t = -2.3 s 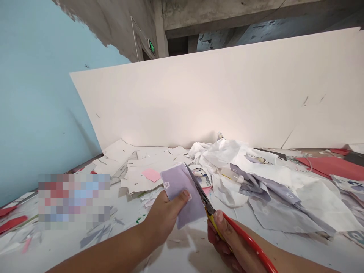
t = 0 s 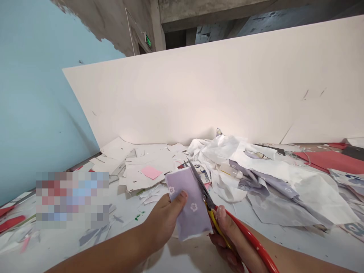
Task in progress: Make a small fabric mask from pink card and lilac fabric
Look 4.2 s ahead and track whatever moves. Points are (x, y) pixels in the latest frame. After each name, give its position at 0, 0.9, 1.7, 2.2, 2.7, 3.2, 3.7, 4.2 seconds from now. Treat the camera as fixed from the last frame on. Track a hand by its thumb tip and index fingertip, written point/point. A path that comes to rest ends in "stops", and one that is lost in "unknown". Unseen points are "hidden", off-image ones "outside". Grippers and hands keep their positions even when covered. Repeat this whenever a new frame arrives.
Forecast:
red and yellow handled scissors: (214, 210) (220, 200) (231, 182) (232, 190) (229, 204) (231, 201) (235, 197) (222, 200)
lilac fabric piece with pink card: (188, 203) (189, 208) (182, 196) (198, 202) (197, 213) (199, 236) (199, 237) (200, 212)
left hand: (184, 192)/(193, 198) (187, 194)/(198, 209) (181, 196)/(185, 195) (189, 198)/(189, 192) (185, 195)/(188, 197) (198, 208)/(193, 213) (195, 205)/(189, 213) (189, 209)/(196, 208)
right hand: (214, 206)/(218, 237) (212, 195)/(215, 222) (220, 178)/(221, 194) (214, 204)/(224, 199) (208, 221)/(220, 216) (206, 210)/(219, 208) (207, 204)/(221, 207) (211, 194)/(206, 214)

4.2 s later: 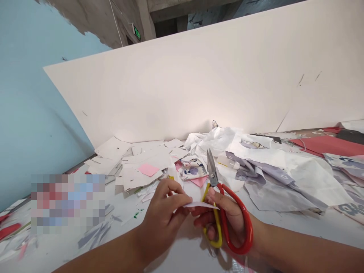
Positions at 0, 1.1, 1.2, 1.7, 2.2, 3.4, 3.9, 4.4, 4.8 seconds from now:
red and yellow handled scissors: (218, 193) (232, 177) (233, 176) (236, 175) (231, 184) hidden hidden (252, 169) (217, 186)
lilac fabric piece with pink card: (197, 206) (193, 222) (192, 207) (196, 190) (187, 199) (183, 186) (184, 187) (178, 182) (171, 173)
left hand: (185, 204)/(192, 203) (198, 214)/(205, 207) (193, 204)/(202, 212) (178, 213)/(201, 216) (190, 205)/(186, 213) (188, 202)/(187, 200) (190, 202)/(187, 201) (182, 195)/(182, 194) (178, 182)/(177, 182)
right hand: (207, 188)/(203, 207) (207, 201)/(218, 191) (207, 197)/(223, 192) (210, 186)/(225, 193) (206, 198)/(220, 198) unknown

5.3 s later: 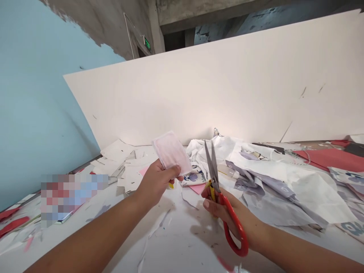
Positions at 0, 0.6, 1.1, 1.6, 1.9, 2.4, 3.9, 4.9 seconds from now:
red and yellow handled scissors: (218, 196) (219, 185) stops
lilac fabric piece with pink card: (172, 154) (195, 130) (199, 139) (199, 139) (202, 142) stops
left hand: (179, 167)/(178, 167) (200, 142)/(196, 149) (202, 151)/(197, 157) (201, 152)/(196, 158) (202, 152)/(198, 159) (203, 152)/(198, 158) (204, 153)/(199, 158) (204, 155)/(199, 162)
right hand: (205, 200)/(205, 200) (221, 191)/(206, 198) unknown

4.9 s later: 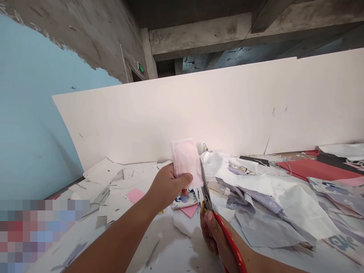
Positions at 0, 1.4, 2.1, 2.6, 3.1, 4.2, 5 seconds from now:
lilac fabric piece with pink card: (187, 164) (179, 157) (186, 164) (189, 167) (187, 171) (189, 175) (189, 177)
left hand: (190, 176)/(186, 183) (184, 169)/(180, 176) (188, 175)/(183, 181) (192, 177)/(188, 182) (191, 172)/(189, 180) (192, 173)/(189, 181) (194, 178)/(191, 187)
right hand: (205, 208)/(207, 230) (204, 215)/(199, 227) (204, 209)/(199, 225) unknown

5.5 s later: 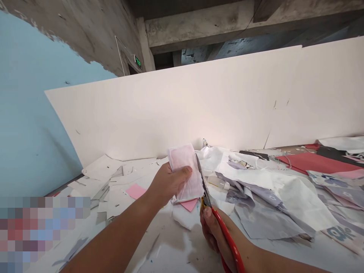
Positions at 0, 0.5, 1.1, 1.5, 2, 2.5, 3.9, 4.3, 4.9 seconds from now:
lilac fabric piece with pink card: (186, 173) (188, 174) (187, 174) (190, 178) (189, 179) (190, 183) (191, 187) (191, 184) (191, 188)
left hand: (191, 169)/(191, 176) (192, 172)/(189, 181) (190, 167)/(189, 177) (195, 172)/(187, 183) (192, 168)/(190, 179) (194, 171)/(189, 182) stops
right hand: (204, 205)/(209, 230) (204, 202)/(208, 225) (202, 203)/(211, 230) (206, 201)/(205, 224) (203, 201)/(210, 228) (206, 203)/(211, 225) (207, 200)/(212, 222) stops

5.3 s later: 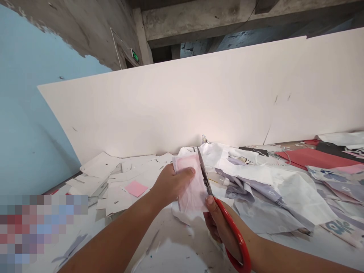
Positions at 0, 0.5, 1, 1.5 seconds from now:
red and yellow handled scissors: (212, 196) (212, 195) (224, 186) (227, 182)
lilac fabric piece with pink card: (191, 184) (191, 185) (191, 200) (188, 196)
left hand: (192, 171)/(189, 181) (196, 172)/(192, 182) (200, 184)/(202, 189) (197, 184)/(194, 188)
right hand: (205, 196)/(213, 218) (207, 197)/(213, 217) (213, 184)/(211, 198) (211, 186)/(215, 199)

